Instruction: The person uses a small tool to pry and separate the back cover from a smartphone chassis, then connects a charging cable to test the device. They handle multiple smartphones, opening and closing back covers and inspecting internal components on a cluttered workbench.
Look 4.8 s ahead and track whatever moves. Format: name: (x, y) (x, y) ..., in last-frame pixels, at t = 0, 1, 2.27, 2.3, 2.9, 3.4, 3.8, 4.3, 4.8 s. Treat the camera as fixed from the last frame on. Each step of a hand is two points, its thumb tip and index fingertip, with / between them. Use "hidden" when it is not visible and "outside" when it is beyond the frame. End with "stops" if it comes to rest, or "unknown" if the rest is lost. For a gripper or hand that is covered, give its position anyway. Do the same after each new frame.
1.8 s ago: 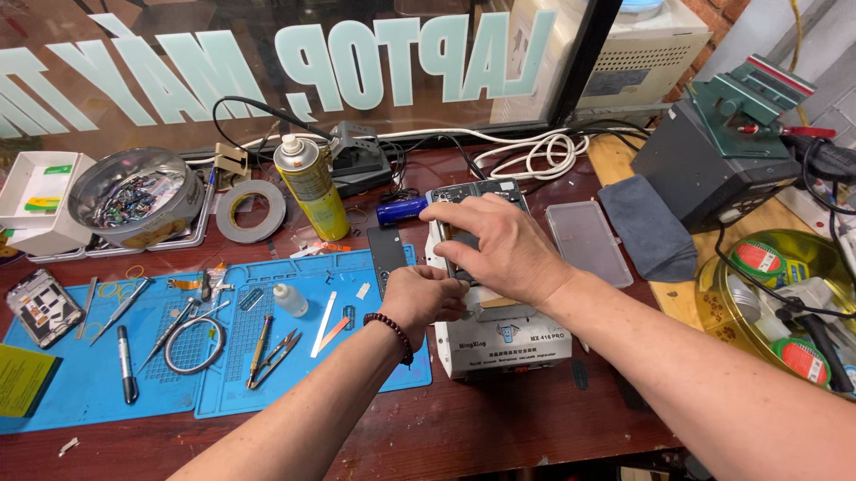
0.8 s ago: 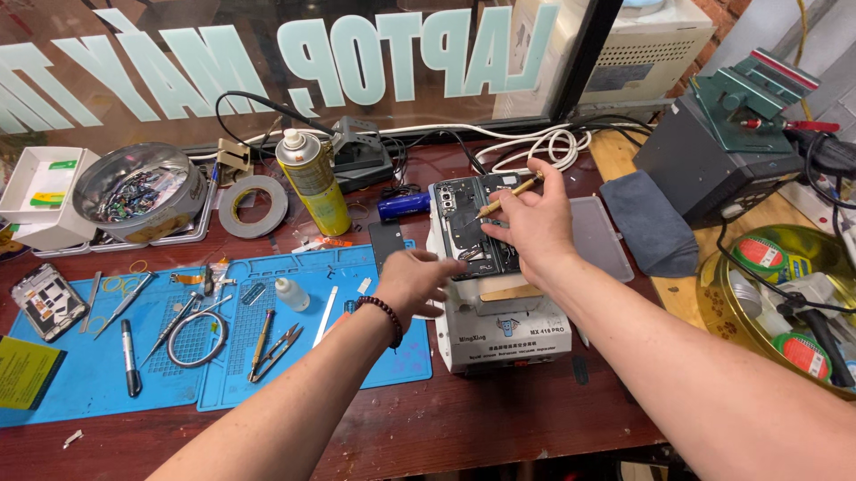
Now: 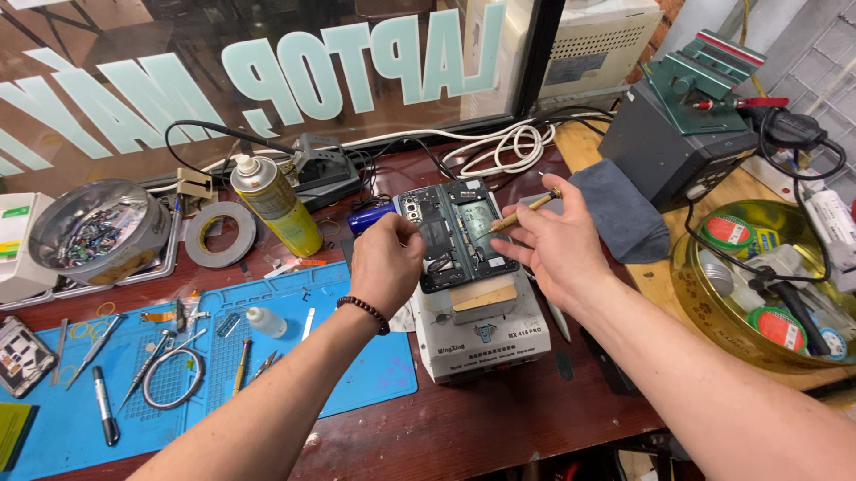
brass precision screwdriver: (523, 211) (489, 193) (464, 193) (464, 194) (479, 217) (521, 219) (529, 220) (537, 218) (529, 221)
left hand: (415, 234)/(411, 235) (429, 226)/(430, 216) (427, 240)/(431, 228) (428, 242)/(432, 229) (392, 259)/(398, 264) (439, 288)/(432, 290) (441, 282)/(433, 293) (445, 276)/(433, 289) (429, 262)/(405, 265)
right hand: (523, 207)/(543, 178) (485, 190)/(509, 157) (463, 194)/(470, 144) (461, 196)/(468, 145) (473, 221)/(484, 170) (523, 214)/(531, 196) (535, 212)/(537, 213) (540, 210)/(542, 208) (522, 225)/(549, 182)

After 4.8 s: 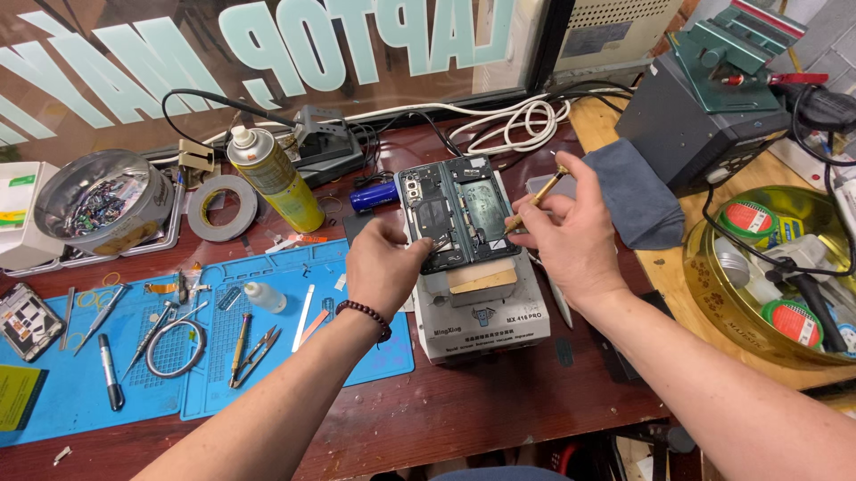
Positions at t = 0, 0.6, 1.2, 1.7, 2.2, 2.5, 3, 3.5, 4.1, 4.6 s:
brass precision screwdriver: (534, 202) (521, 193) (502, 197) (472, 209) (490, 198) (497, 208) (494, 204) (489, 197) (483, 202) (500, 195)
left hand: (428, 242)/(403, 245) (480, 268)/(482, 256) (476, 271)/(480, 256) (471, 277)/(477, 259) (473, 272)/(482, 255) (482, 270)/(481, 260) (479, 268)/(484, 257) (483, 271)/(484, 256) (471, 258)/(480, 259) (476, 256)/(486, 253)
right hand: (526, 207)/(558, 160) (509, 205)/(534, 145) (495, 212)/(507, 148) (473, 212)/(459, 171) (484, 203)/(477, 167) (495, 201)/(493, 169) (482, 212)/(488, 168) (477, 218)/(483, 159) (480, 214)/(476, 163) (488, 216)/(497, 160)

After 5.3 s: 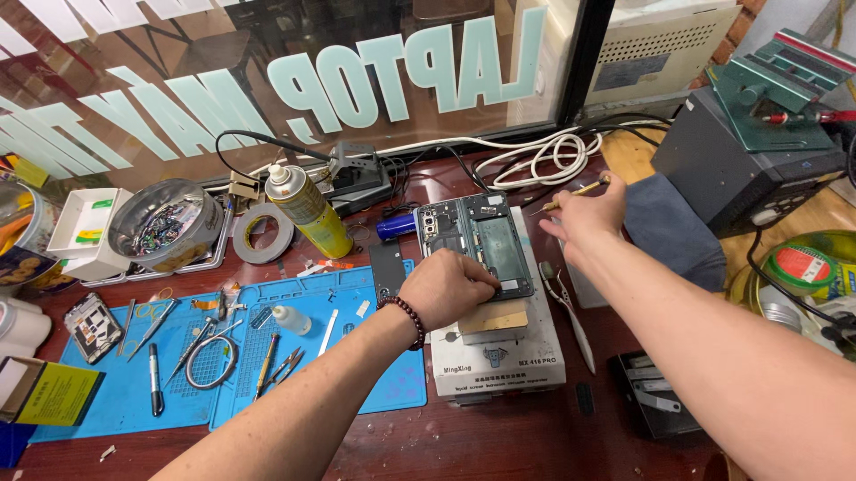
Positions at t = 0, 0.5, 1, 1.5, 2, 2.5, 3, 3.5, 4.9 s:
brass precision screwdriver: (572, 195) (550, 201) (579, 195) (542, 224) (532, 220) (522, 217) (516, 207) (545, 226) (525, 241)
left hand: (490, 289)/(498, 284) (488, 288)/(495, 283) (482, 287)/(484, 279) (498, 250)/(492, 236) (478, 260)/(471, 261) (483, 259)/(470, 263) (489, 263)/(479, 264) (492, 287)/(489, 273) (486, 304)/(501, 289)
right hand: (559, 202)/(597, 172) (538, 204)/(569, 174) (569, 195)/(601, 169) (544, 215)/(569, 202) (522, 216)/(569, 184) (509, 216)/(552, 171) (500, 215)/(526, 153) (525, 238)/(555, 179) (516, 247)/(517, 221)

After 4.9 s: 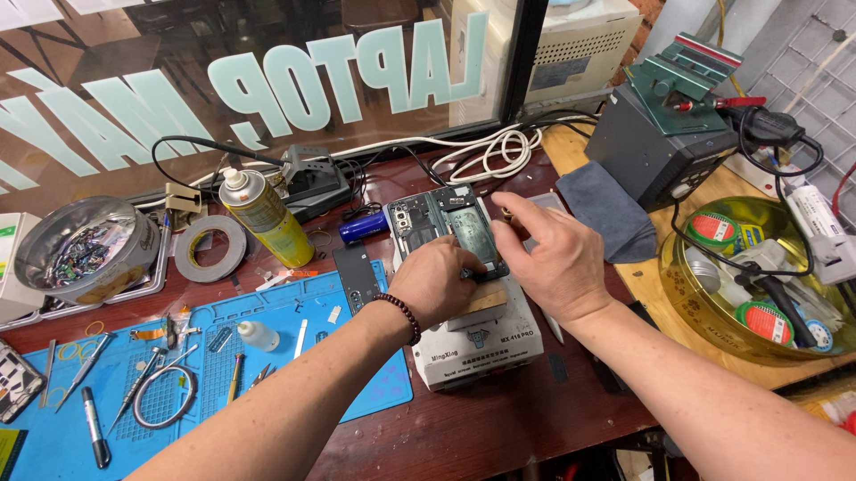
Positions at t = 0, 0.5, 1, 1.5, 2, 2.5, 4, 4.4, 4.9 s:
brass precision screwdriver: (508, 219) (501, 221) (505, 226) (507, 226) (499, 220) (507, 223) (512, 225) (547, 212) (522, 210)
left hand: (471, 287)/(483, 271) (469, 286)/(481, 270) (470, 286)/(480, 273) (470, 285)/(482, 272) (468, 285)/(478, 271) (470, 286)/(481, 272) (472, 280)/(480, 271) (482, 271)/(483, 268) (486, 279)/(479, 272)
right hand: (500, 226)/(499, 201) (497, 230)/(494, 201) (492, 242)/(497, 196) (500, 241)/(500, 195) (489, 241)/(494, 189) (493, 238)/(499, 195) (498, 239)/(507, 200) (534, 219)/(564, 178) (524, 204)/(538, 194)

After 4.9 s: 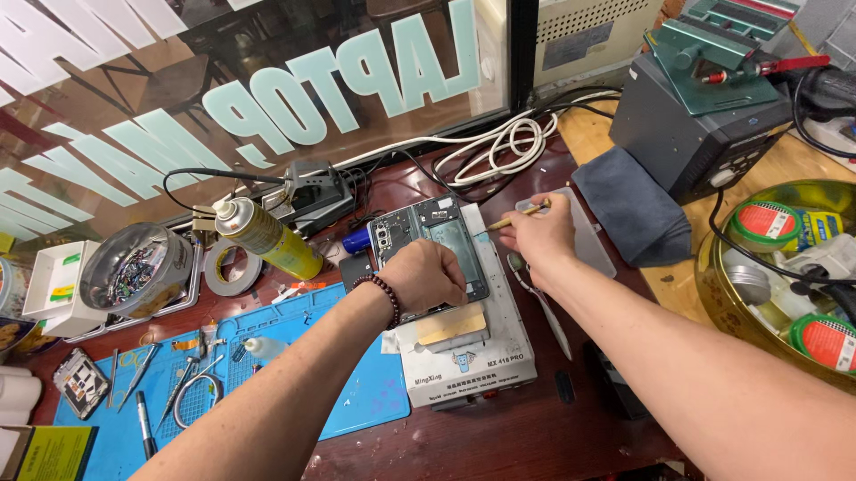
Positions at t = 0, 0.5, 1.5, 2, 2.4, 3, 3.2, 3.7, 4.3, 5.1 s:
opened foldable smartphone: (428, 259) (428, 259) (431, 258) (431, 259) (437, 259) (434, 257) (440, 255) (440, 254) (460, 211) (375, 217)
brass precision screwdriver: (514, 219) (511, 223) (531, 239) (497, 237) (508, 234) (508, 237) (508, 239) (506, 240) (533, 234) (574, 261)
left hand: (462, 303)/(456, 295) (462, 302)/(457, 295) (392, 274)/(390, 274) (388, 279)/(380, 280) (395, 277)/(383, 283) (387, 269)/(373, 261) (385, 262)/(389, 263) (374, 243)/(387, 243) (371, 244)/(369, 252) (346, 232)/(358, 221)
right hand: (513, 213)/(532, 199) (511, 218)/(526, 201) (512, 245)/(510, 255) (460, 255)/(479, 248) (472, 253)/(479, 252) (470, 251)/(474, 251) (473, 251)/(478, 253) (473, 251)/(480, 253) (496, 222)/(504, 224) (543, 241)/(539, 245)

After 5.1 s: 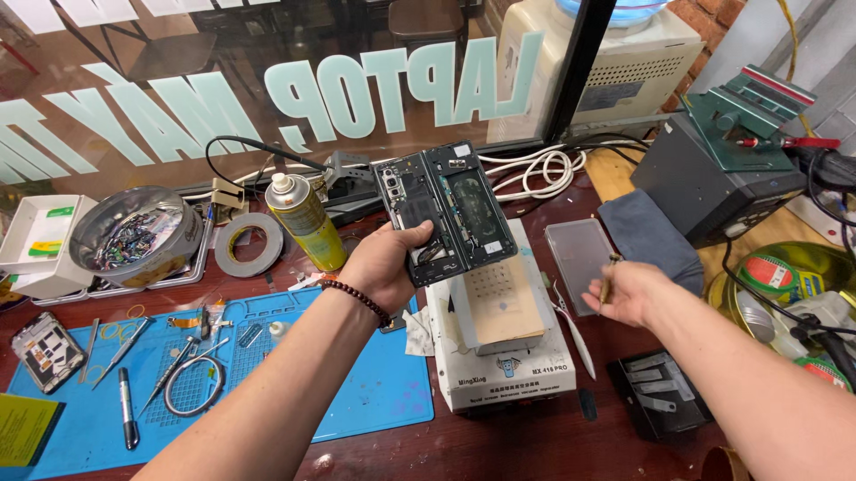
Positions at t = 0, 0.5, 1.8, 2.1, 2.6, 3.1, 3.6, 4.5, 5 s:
opened foldable smartphone: (445, 214) (490, 205) (496, 148) (514, 176) (533, 177) (544, 167) (505, 189) (511, 205) (441, 209)
brass precision screwdriver: (607, 285) (632, 318) hidden hidden (647, 348) (647, 348) hidden hidden hidden
left hand: (427, 222)/(438, 213) (475, 214)/(479, 208) (490, 193)/(490, 116) (532, 228)/(520, 126) (548, 272)/(514, 137) (548, 274)/(486, 135) (528, 231)/(457, 151) (449, 191)/(475, 201) (433, 220)/(456, 230)
right hand: (593, 261)/(586, 264) (633, 303)/(636, 307) (544, 119)/(528, 104) (536, 142)/(515, 130) (630, 197)/(542, 66) (581, 150)/(551, 97) (572, 132)/(524, 158) (517, 152)/(515, 180) (425, 164)/(432, 192)

